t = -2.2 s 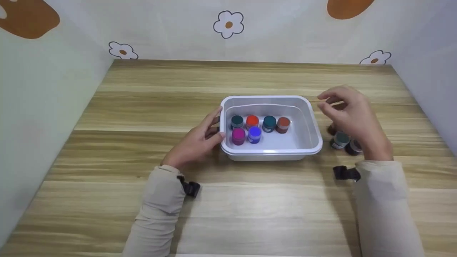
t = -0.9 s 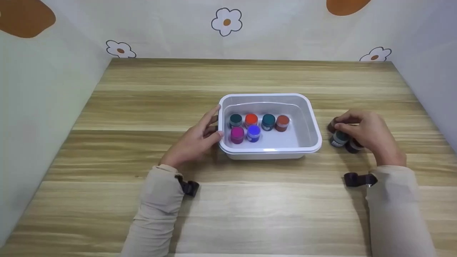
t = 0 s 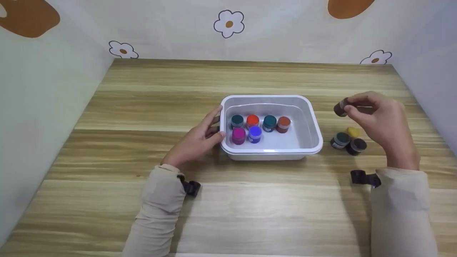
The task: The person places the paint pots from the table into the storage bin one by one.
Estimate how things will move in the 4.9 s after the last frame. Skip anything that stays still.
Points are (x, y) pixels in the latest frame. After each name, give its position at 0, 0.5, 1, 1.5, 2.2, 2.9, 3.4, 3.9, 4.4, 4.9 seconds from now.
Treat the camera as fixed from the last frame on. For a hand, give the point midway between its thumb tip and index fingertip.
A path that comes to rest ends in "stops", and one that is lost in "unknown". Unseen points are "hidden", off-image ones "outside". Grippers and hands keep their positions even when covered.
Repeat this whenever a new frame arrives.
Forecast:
brown paint pot: (341, 109) (295, 113) (272, 133) stops
black paint pot: (356, 146) (356, 146) (356, 146) (356, 146) (356, 146) (356, 146) (355, 146) (362, 142) (347, 119) (290, 124)
right hand: (343, 107) (294, 113) (270, 133) (267, 134) (268, 131) (336, 118) (352, 144) (358, 142) (344, 121) (287, 126)

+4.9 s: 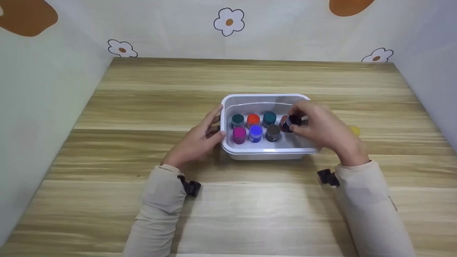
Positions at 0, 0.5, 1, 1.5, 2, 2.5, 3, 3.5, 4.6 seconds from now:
yellow paint pot: (354, 131) (354, 131) (354, 131) (354, 131) (354, 131) (354, 131) (353, 132) (359, 128) (258, 133)
right hand: (288, 125) (283, 132) (281, 131) (281, 132) (322, 110) (351, 128) (347, 135) (355, 129) (256, 136)

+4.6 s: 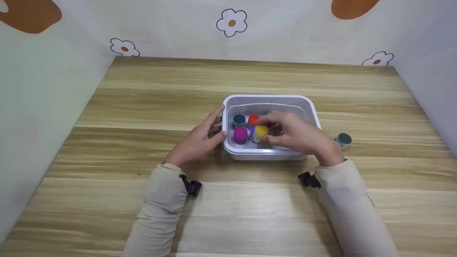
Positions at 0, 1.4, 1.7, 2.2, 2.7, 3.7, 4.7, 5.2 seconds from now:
yellow paint pot: (260, 133) (241, 143) stops
dark green paint pot: (343, 141) (343, 141) (343, 141) (343, 141) (343, 141) (342, 140) (300, 117) (266, 141)
right hand: (257, 136) (237, 147) (242, 138) (306, 109) (338, 128) (337, 140) (297, 119) (261, 143)

